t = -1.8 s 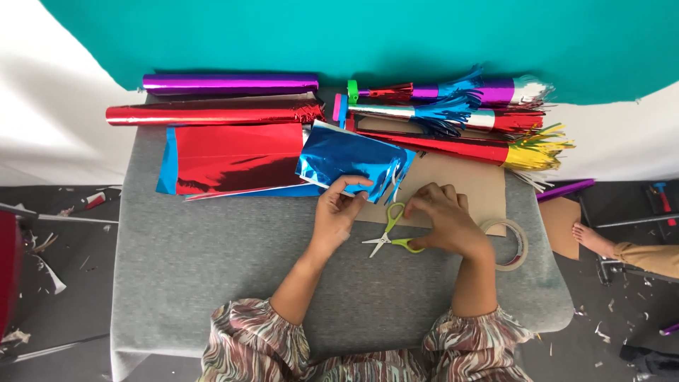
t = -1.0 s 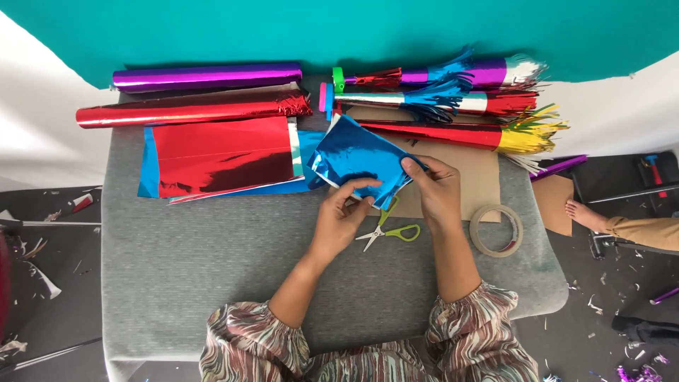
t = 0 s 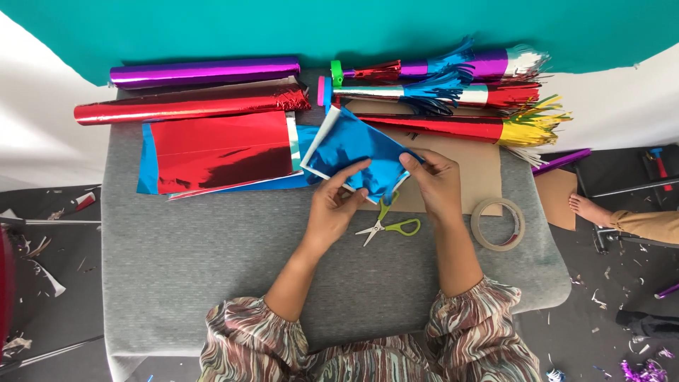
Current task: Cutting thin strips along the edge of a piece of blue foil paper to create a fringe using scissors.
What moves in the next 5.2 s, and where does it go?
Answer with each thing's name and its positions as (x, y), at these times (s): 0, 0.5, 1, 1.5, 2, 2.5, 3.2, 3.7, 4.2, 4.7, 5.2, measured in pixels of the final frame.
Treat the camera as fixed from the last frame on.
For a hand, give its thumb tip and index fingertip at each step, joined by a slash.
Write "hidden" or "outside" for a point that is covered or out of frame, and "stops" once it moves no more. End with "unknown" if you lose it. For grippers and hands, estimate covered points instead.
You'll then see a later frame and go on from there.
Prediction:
blue foil sheet with fringed edge: (355, 152) (309, 138) (291, 135) (297, 136) (296, 138) (299, 144) (300, 145) (308, 145) (315, 146) (322, 148) (332, 150)
green-handled scissors: (386, 224) (385, 226) (353, 187) (354, 190) (348, 195) (347, 193) (348, 190) (353, 187) (357, 182) (363, 180) (371, 175)
left hand: (363, 192)/(366, 165) (325, 171)/(314, 143) (315, 167)/(295, 140) (318, 167)/(300, 138) (320, 170)/(299, 144) (325, 174)/(301, 148) (327, 174)/(302, 149) (334, 176)/(310, 149) (341, 179)/(319, 151) (346, 179)/(326, 152) (352, 181)/(334, 153)
right hand: (398, 157)/(404, 145) (410, 226)/(391, 213) (353, 204)/(343, 200) (362, 196)/(347, 215) (351, 204)/(346, 219) (343, 204)/(345, 217) (346, 202)/(349, 215) (350, 198)/(350, 211) (355, 194)/(353, 207) (359, 188)/(354, 202) (367, 181)/(359, 197)

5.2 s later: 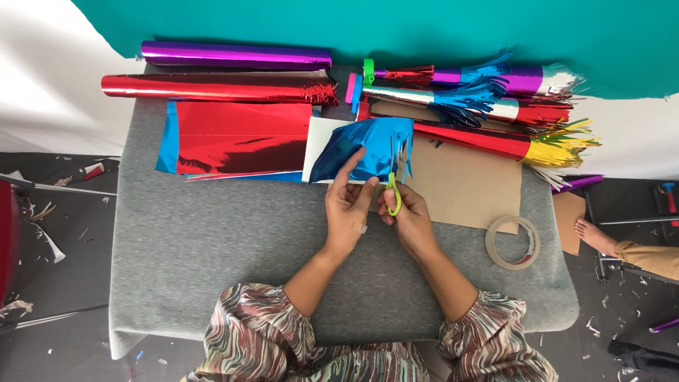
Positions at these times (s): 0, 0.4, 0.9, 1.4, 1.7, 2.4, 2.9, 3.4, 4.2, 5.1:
blue foil sheet with fringed edge: (359, 150) (365, 152) (368, 154) (331, 138) (330, 135) (353, 146) (374, 155) (374, 157) (329, 139) (335, 144)
green-handled scissors: (393, 178) (396, 175) (398, 173) (374, 192) (377, 190) (392, 179) (410, 170) (408, 170) (370, 195) (372, 192)
left hand: (375, 183)/(361, 152) (378, 185)/(365, 156) (378, 186)/(367, 158) (353, 169)/(334, 139) (352, 169)/(332, 139) (368, 181)/(356, 149) (384, 195)/(373, 162) (386, 193)/(377, 160) (354, 172)/(331, 143) (359, 176)/(338, 149)
right hand: (389, 185)/(378, 199) (394, 182)/(381, 195) (395, 180)/(383, 194) (378, 200)/(361, 210) (377, 201)/(364, 209) (396, 185)/(380, 200) (408, 176)/(395, 188) (404, 179)/(390, 185) (367, 207)/(360, 214) (366, 200)/(365, 215)

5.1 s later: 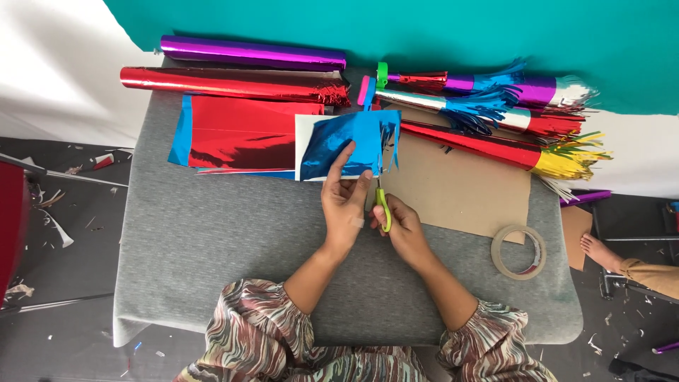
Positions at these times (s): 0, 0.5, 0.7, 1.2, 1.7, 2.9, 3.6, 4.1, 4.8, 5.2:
blue foil sheet with fringed edge: (347, 144) (355, 148) (355, 147) (363, 151) (369, 155) (375, 158) (379, 158) (371, 154) (343, 138) (344, 140)
green-handled scissors: (381, 194) (386, 190) (385, 189) (391, 187) (397, 185) (402, 183) (406, 181) (402, 187) (377, 199) (379, 196)
left hand: (369, 178)/(350, 149) (379, 182)/(363, 151) (377, 181)/(361, 150) (381, 184)/(367, 154) (386, 187)/(374, 155) (370, 181)/(379, 160) (375, 185)/(373, 158) (368, 180)/(364, 151) (348, 171)/(336, 141) (351, 173)/(338, 143)
right hand: (375, 203)/(372, 217) (381, 198)/(372, 212) (380, 200)/(375, 213) (386, 196)/(378, 209) (392, 191)/(381, 205) (397, 187)/(386, 203) (401, 187)/(389, 202) (405, 191)/(382, 205) (375, 211)/(365, 220) (375, 208)/(371, 220)

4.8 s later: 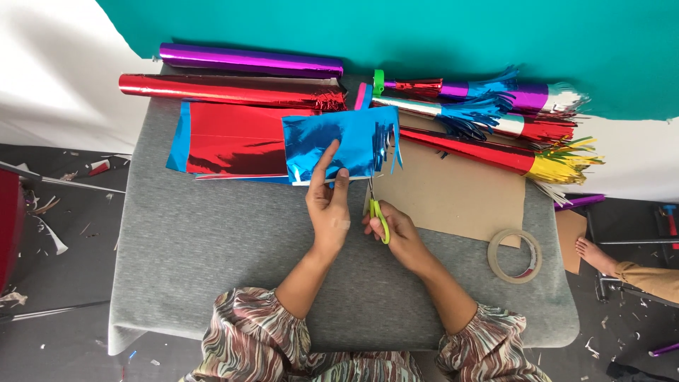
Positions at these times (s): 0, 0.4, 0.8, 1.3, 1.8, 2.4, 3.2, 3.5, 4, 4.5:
blue foil sheet with fringed edge: (341, 143) (342, 145) (339, 143) (347, 147) (356, 149) (368, 155) (375, 160) stops
green-handled scissors: (375, 204) (376, 200) (377, 200) (379, 197) (384, 194) (392, 191) (399, 186) stops
left hand: (345, 176)/(333, 146) (348, 178)/(336, 148) (347, 178)/(334, 150) (352, 178)/(341, 148) (358, 179)/(349, 148) (365, 183)/(359, 154) (372, 190)/(369, 160) (374, 191)/(371, 161) (376, 192)/(373, 163) (372, 188)/(369, 159)
right hand: (372, 215)/(363, 224) (372, 212)/(368, 224) (371, 211)/(372, 223) (374, 209)/(375, 223) (377, 205)/(375, 218) (387, 200)/(378, 211) (393, 193)/(383, 205) (396, 193)/(384, 205) stops

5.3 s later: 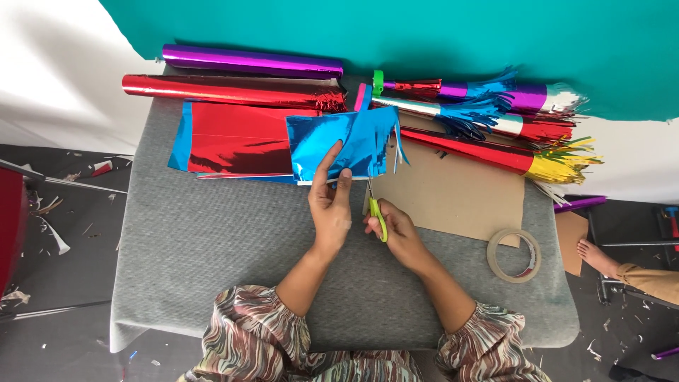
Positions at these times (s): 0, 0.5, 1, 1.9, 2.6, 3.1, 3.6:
blue foil sheet with fringed edge: (343, 143) (341, 144) (349, 147) (366, 153) (375, 159) (380, 163) (381, 166)
green-handled scissors: (375, 203) (374, 201) (376, 198) (388, 192) (394, 188) (400, 186) (403, 184)
left hand: (346, 174)/(334, 145) (347, 176)/(334, 148) (352, 178)/(341, 148) (363, 181)/(356, 151) (371, 186)/(366, 158) (375, 192)/(372, 163) (380, 192)/(378, 162)
right hand: (371, 214)/(366, 222) (367, 213)/(369, 225) (369, 210)/(371, 222) (381, 201)/(375, 212) (386, 199)/(381, 208) (393, 197)/(386, 206) (397, 196)/(388, 206)

